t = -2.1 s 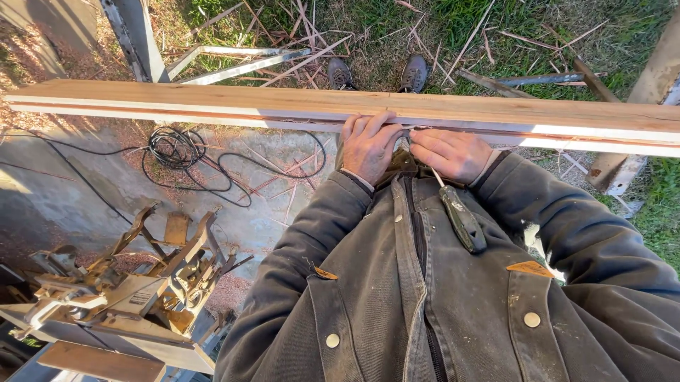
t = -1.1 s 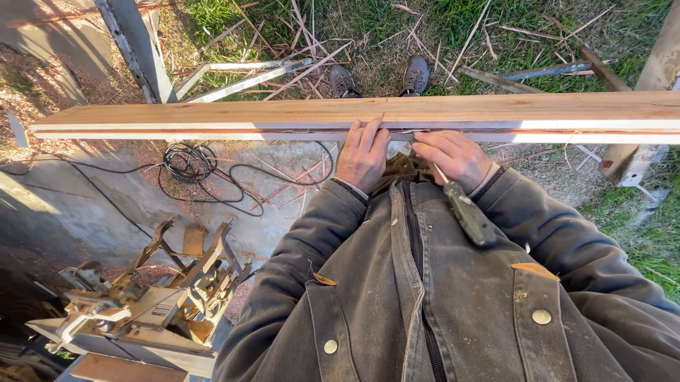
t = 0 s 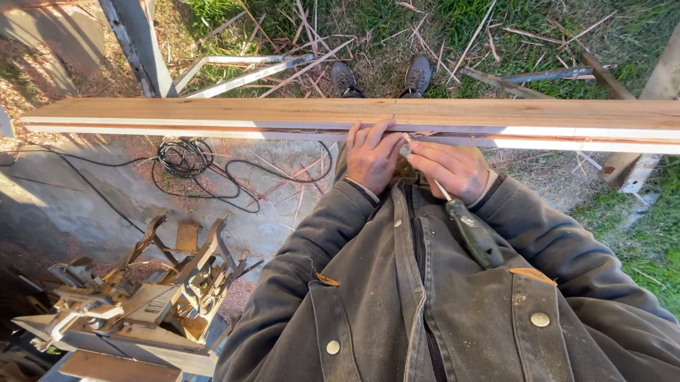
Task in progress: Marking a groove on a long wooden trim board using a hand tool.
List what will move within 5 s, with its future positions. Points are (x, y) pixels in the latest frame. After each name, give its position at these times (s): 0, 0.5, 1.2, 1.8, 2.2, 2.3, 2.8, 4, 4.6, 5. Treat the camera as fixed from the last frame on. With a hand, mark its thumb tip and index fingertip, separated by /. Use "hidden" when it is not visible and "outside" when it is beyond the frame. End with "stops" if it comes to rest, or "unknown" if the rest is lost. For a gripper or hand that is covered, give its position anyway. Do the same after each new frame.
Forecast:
screwdriver with dark green handle: (457, 210) (455, 176) (361, 162) (372, 120) (373, 153) (374, 159) (367, 155) (349, 197) (369, 218) (380, 212)
thin wood strip: hidden hidden hidden hidden hidden hidden hidden hidden (295, 139) (194, 100)
left hand: (401, 145)/(399, 136) (340, 146)/(332, 137) (293, 144)/(281, 134) (297, 143)/(292, 135) (297, 142)/(294, 136) (297, 142)/(294, 136) (298, 141)/(294, 134) (296, 141)/(297, 129) (277, 146)/(277, 138) (210, 170)/(203, 167)
right hand: (427, 172)/(413, 158) (401, 158)/(398, 151) (324, 147)/(316, 139) (326, 129)/(324, 128) (327, 144)/(323, 141) (328, 143)/(325, 140) (325, 143)/(321, 138) (330, 161)/(314, 150) (344, 189)/(328, 175) (353, 186)/(335, 175)

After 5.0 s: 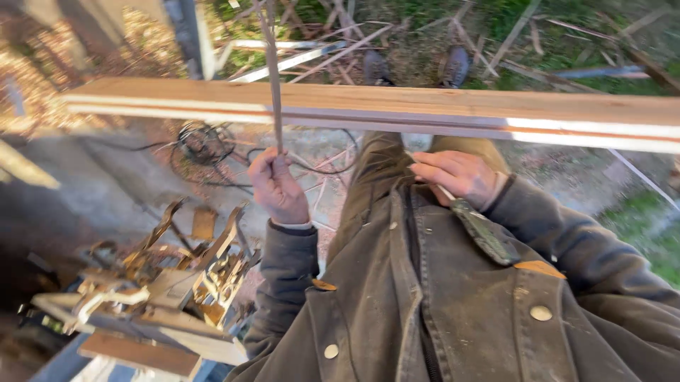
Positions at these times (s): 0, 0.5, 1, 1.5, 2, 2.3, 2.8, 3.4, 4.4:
screwdriver with dark green handle: (463, 210) (497, 201) (502, 203) (477, 203) (554, 243) (614, 241) (623, 214) (658, 187) (654, 125)
thin wood strip: (274, 85) (310, 205) hidden hidden hidden hidden hidden hidden hidden
left hand: (283, 159)/(277, 156) (331, 197)/(320, 194) (303, 120)/(292, 112) (321, 121)/(320, 117) (457, 188)/(450, 176) (527, 174)/(523, 164) (555, 161)/(553, 155) (544, 160)/(531, 159) (552, 159)/(552, 143)
right hand: (431, 182)/(416, 169) (463, 175)/(448, 165) (465, 179)/(449, 168) (442, 169)/(441, 158) (546, 186)/(554, 180) (602, 183)/(611, 179) (602, 178)/(607, 159) (592, 160)/(595, 150) (593, 141)/(589, 141)

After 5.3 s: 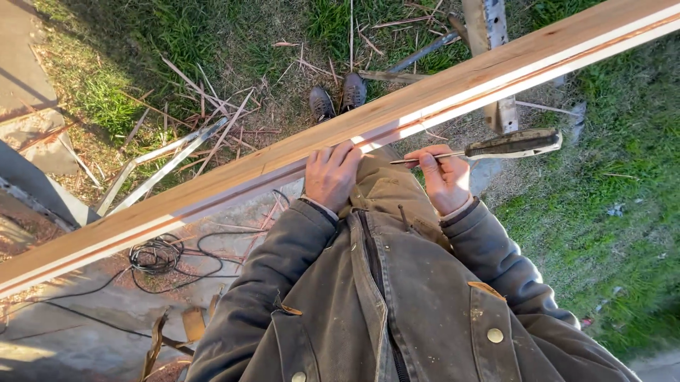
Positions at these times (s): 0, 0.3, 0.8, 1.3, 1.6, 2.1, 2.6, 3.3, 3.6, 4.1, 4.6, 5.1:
screwdriver with dark green handle: (480, 151) (508, 152) (492, 166) (487, 113) (486, 79) (497, 80) (577, 132) (612, 212) (559, 206) (561, 220) (605, 187) (655, 138)
thin wood strip: hidden hidden hidden hidden hidden hidden hidden (559, 111) (495, 104) hidden hidden hidden
left hand: (356, 160)/(358, 151) (368, 171)/(367, 165) (366, 194)/(368, 181) (418, 156)/(413, 149) (411, 142)/(415, 122) (415, 133)/(419, 120) (420, 130)/(426, 118) (405, 176)/(409, 170) (392, 174)/(400, 158) (471, 125)/(470, 86) (490, 90)/(513, 61) (516, 79)/(531, 61)
right hand: (423, 155)/(413, 156) (449, 148)/(439, 149) (445, 134)/(446, 130) (441, 112)/(441, 108) (441, 99)/(441, 102) (448, 100)/(444, 103) (510, 124)/(501, 127) (561, 166)/(549, 163) (512, 165)/(505, 162) (519, 178)/(513, 173) (564, 153)/(557, 150) (608, 114)/(598, 110)

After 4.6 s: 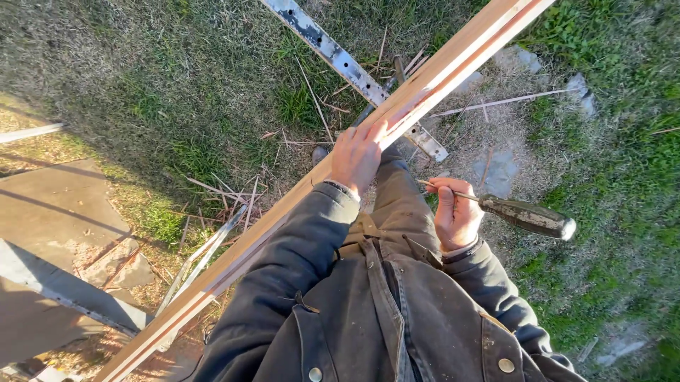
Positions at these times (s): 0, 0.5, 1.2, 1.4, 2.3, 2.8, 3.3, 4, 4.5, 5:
screwdriver with dark green handle: (494, 205) (517, 149) (510, 128) (513, 125) (522, 112) (491, 138) (455, 120) (423, 154) (414, 161) (392, 130)
thin wood strip: hidden hidden hidden hidden (348, 166) (215, 139) hidden hidden hidden hidden
left hand: (377, 146)/(381, 120) (378, 138)/(380, 122) (376, 148)/(356, 129) (406, 139)/(395, 117) (402, 124)/(397, 106) (305, 122)/(252, 99) (365, 175)/(355, 170) (363, 193)/(357, 194) (339, 193)/(332, 190) (340, 178)/(336, 178)
right hand: (444, 185)/(440, 183) (462, 142)/(456, 140) (448, 128)/(445, 125) (454, 122)/(451, 120) (455, 111)/(450, 107) (430, 131)/(428, 126) (406, 123)/(404, 117) (375, 151)/(372, 147) (368, 158)/(366, 156) (361, 152)/(359, 151)

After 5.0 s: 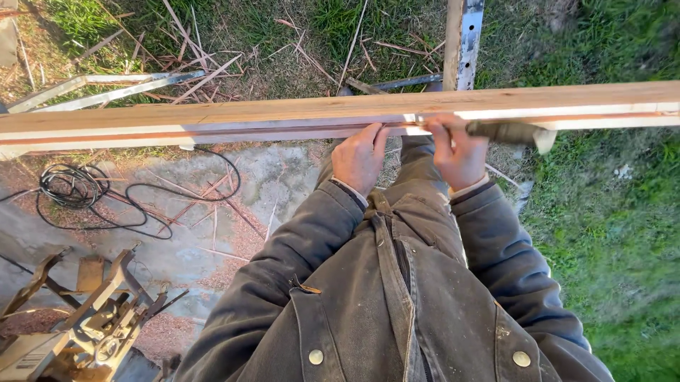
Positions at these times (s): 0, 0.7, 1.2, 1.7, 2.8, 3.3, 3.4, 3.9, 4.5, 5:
screwdriver with dark green handle: (480, 128) (513, 157) (503, 153) (494, 156) (456, 201) (439, 182) (451, 183) (452, 182) (558, 192) (573, 158)
left hand: (389, 131)/(381, 127) (397, 133)/(393, 130) (408, 138)/(406, 120) (412, 141)/(411, 125) (396, 142)/(392, 133) (388, 147)/(382, 140) (396, 149)/(390, 142) (407, 150)/(402, 142) (473, 149)/(472, 142) (469, 151)/(464, 143)
right hand: (434, 124)/(431, 122) (458, 137)/(454, 133) (451, 138)/(450, 132) (442, 136)/(443, 131) (423, 163)/(418, 150) (418, 158)/(402, 144) (434, 156)/(420, 141) (442, 155)/(430, 139) (519, 163)/(512, 142) (537, 154)/(522, 134)

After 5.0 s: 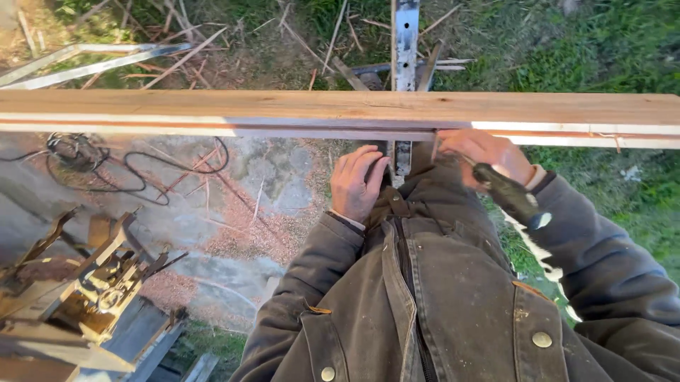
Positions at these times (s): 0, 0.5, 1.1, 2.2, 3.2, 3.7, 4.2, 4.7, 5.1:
screwdriver with dark green handle: (491, 177) (455, 198) (468, 193) outside outside outside outside (615, 144) outside
left hand: (385, 162)/(378, 154) (398, 173)/(393, 166) (405, 169)/(397, 163) (679, 184)/(660, 185) outside outside (669, 136)/outside (619, 147)/(649, 155) (628, 159)/(642, 155)
right hand: (459, 168)/(445, 147) (439, 171)/(428, 155) (438, 169)/(427, 149) outside outside outside outside (629, 148)/(608, 137) outside

